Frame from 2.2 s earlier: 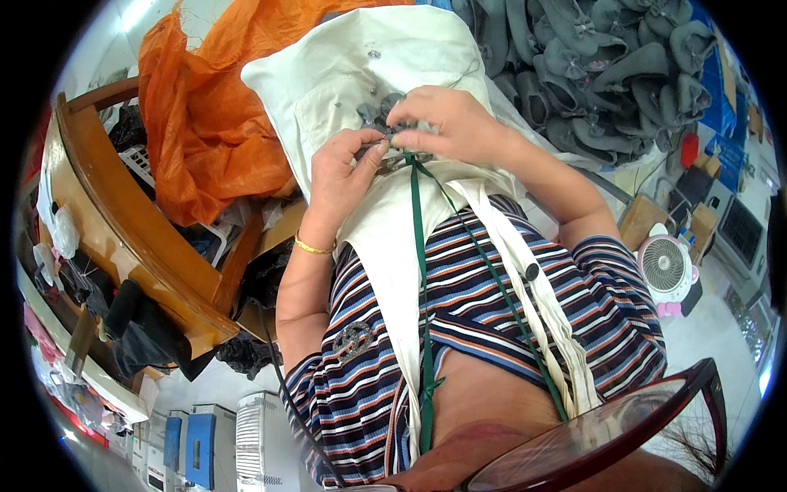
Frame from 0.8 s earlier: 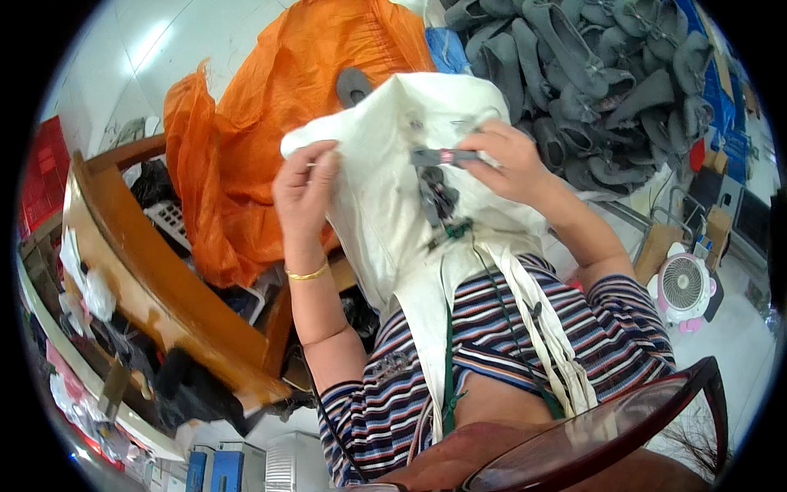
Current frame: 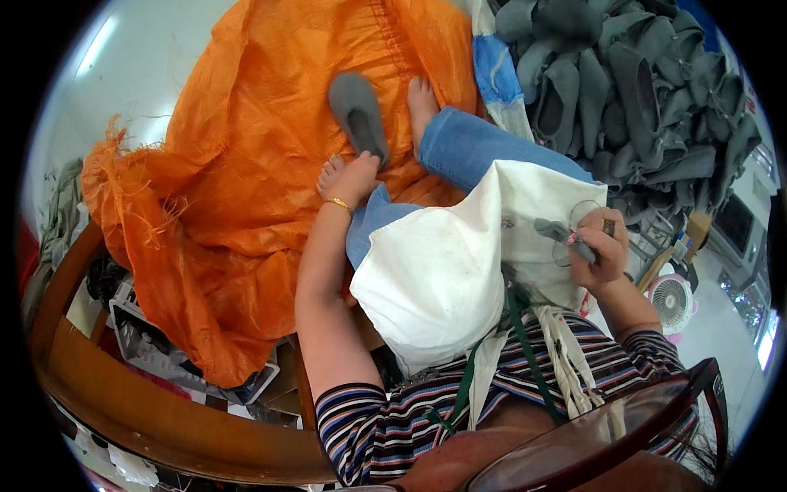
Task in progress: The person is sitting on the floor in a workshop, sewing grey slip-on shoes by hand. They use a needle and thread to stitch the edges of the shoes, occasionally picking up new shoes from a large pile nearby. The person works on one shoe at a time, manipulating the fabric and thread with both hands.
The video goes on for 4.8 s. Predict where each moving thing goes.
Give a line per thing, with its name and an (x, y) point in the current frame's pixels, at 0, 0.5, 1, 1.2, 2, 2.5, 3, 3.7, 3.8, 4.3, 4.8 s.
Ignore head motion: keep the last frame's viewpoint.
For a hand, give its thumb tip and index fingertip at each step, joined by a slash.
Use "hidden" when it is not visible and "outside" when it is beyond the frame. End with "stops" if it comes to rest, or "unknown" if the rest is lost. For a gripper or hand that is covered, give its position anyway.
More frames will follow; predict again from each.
grey slip-on shoe: (359, 118) (258, 174) (506, 302) (451, 300) (450, 309) (411, 297) (405, 289) stops
grey fabric bow with pink centre: (569, 239) (533, 216) (495, 203) (448, 231) (423, 275) (410, 309) (417, 296) stops
sewing needle with thread: (578, 221) hidden hidden hidden hidden hidden (424, 279) stops
left hand: (380, 174)/(375, 165) (369, 227)/(350, 252) (485, 339)/(475, 345) (450, 320)/(427, 313) (431, 312)/(435, 297) (415, 299)/(410, 285) (401, 289)/(398, 272) (401, 287)/(395, 267) (402, 287)/(396, 267) (407, 289)/(404, 274) (405, 288)/(400, 273)
right hand: (568, 239)/(579, 230) (546, 221)/(561, 218) (508, 208)/(501, 198) (467, 235)/(454, 219) (445, 265)/(437, 254) (435, 300)/(429, 291) (435, 282)/(427, 277) stops

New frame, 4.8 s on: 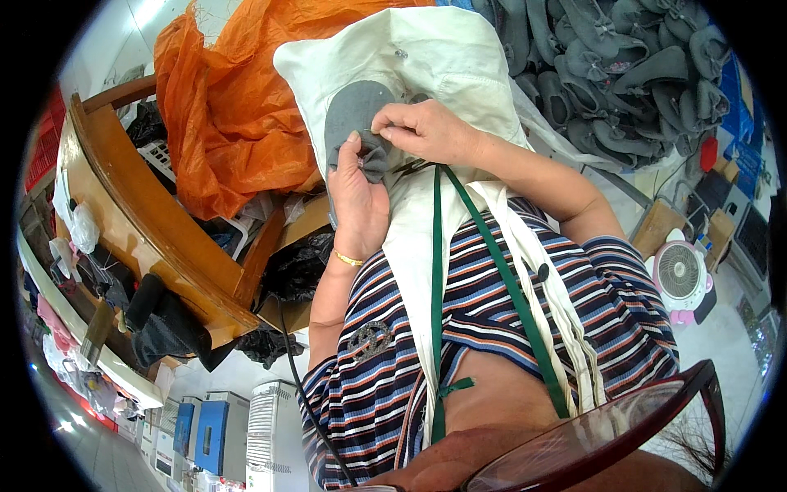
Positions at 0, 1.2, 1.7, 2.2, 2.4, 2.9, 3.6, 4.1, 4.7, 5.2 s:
grey slip-on shoe: (357, 139) (370, 78) (411, 100) (405, 102) (406, 103) (405, 103) (406, 100) stops
grey fabric bow with pink centre: (370, 156) (389, 115) (398, 125) (396, 128) (400, 132) (403, 139) (404, 141) (412, 144) (413, 140) (418, 135)
sewing needle with thread: (371, 130) (446, 91) (549, 65) (576, 62) (501, 88) (415, 142) (416, 142) (421, 148) (413, 146) (418, 137)
left hand: (352, 136)/(355, 128) (401, 116)/(390, 110) (418, 116)/(409, 120) (403, 140)/(392, 134) (397, 136)/(402, 135) (392, 137)/(407, 136) (394, 138)/(407, 137) (408, 150)/(409, 144) (411, 148)/(409, 142) (420, 151)/(416, 144)
right hand: (386, 135)/(380, 129) (464, 62)/(457, 78) (581, 51)/(577, 53) (594, 61)/(593, 61) (513, 76)/(505, 69) (430, 147)/(420, 143) (432, 148)/(420, 144) (429, 152)/(424, 152) (420, 145)/(424, 130) (419, 143)/(415, 125)

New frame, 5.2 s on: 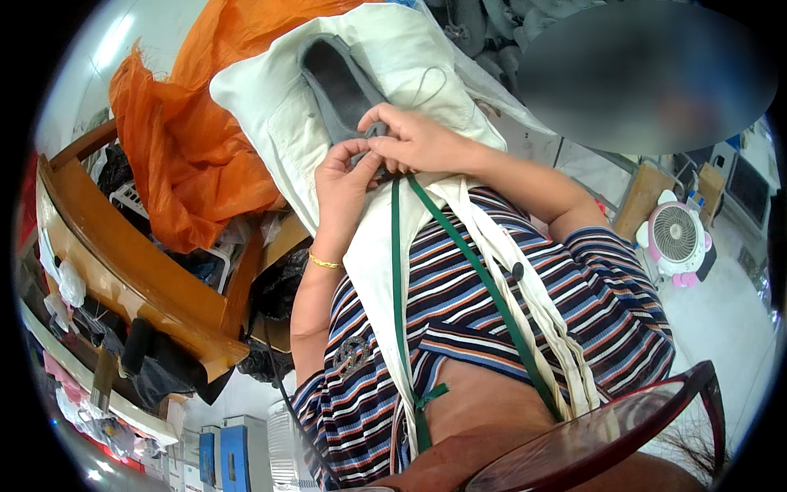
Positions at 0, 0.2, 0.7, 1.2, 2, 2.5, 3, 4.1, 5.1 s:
grey slip-on shoe: (348, 98) (348, 102) (346, 104) (353, 109) (350, 110) (351, 108) (349, 107) (346, 104) (350, 115)
grey fabric bow with pink centre: (371, 135) (369, 148) (379, 151) (389, 154) (377, 161) (377, 160) (379, 160) hidden (369, 163)
sewing needle with thread: (370, 138) (371, 134) (375, 126) (607, 63) (375, 153) (376, 151) (370, 149) hidden (370, 149)
left hand: (376, 151)/(373, 145) (376, 152)/(370, 144) (379, 166)/(377, 153) (380, 165)/(380, 152) (367, 178)/(373, 168) (368, 176)/(374, 167) (374, 175)/(374, 167) (364, 181)/(369, 169) (361, 176)/(358, 162)
right hand: (373, 144)/(368, 126) (383, 140)/(380, 122) (389, 131)/(385, 139) (646, 47)/(643, 49) (394, 153)/(385, 150) (399, 149)/(386, 149) (381, 149)/(378, 141) (337, 148)/(344, 144) (381, 150)/(375, 147)

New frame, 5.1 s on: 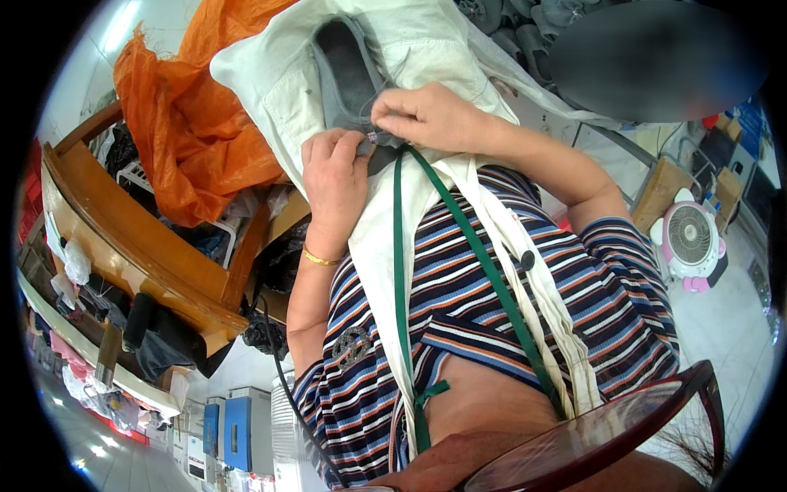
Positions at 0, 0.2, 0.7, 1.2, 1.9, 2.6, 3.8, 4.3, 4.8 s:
grey slip-on shoe: (353, 89) (353, 90) (355, 90) (354, 89) (353, 86) (345, 82) (350, 88) (355, 93) (313, 79)
grey fabric bow with pink centre: (373, 138) (374, 139) (374, 139) (369, 137) (377, 142) (379, 136) (376, 136) (374, 132) (309, 112)
sewing needle with thread: (373, 124) (382, 139) (382, 141) (375, 137) (369, 132) (350, 95) (365, 110) (359, 61) (376, 55)
left hand: (364, 152)/(361, 137) (362, 153)/(361, 141) (360, 152)/(361, 143) (356, 159)/(362, 145) (359, 160)/(372, 143) (362, 158)/(370, 140) (357, 154)/(365, 137) (359, 150)/(345, 138) (287, 158)/(281, 150)
right hand: (385, 125)/(379, 121) (397, 143)/(390, 135) (399, 145)/(391, 140) (384, 144)/(393, 137) (371, 127)/(377, 123) (350, 76)/(356, 91) (374, 115)/(386, 110) (364, 80)/(382, 81) (381, 57)/(387, 54)

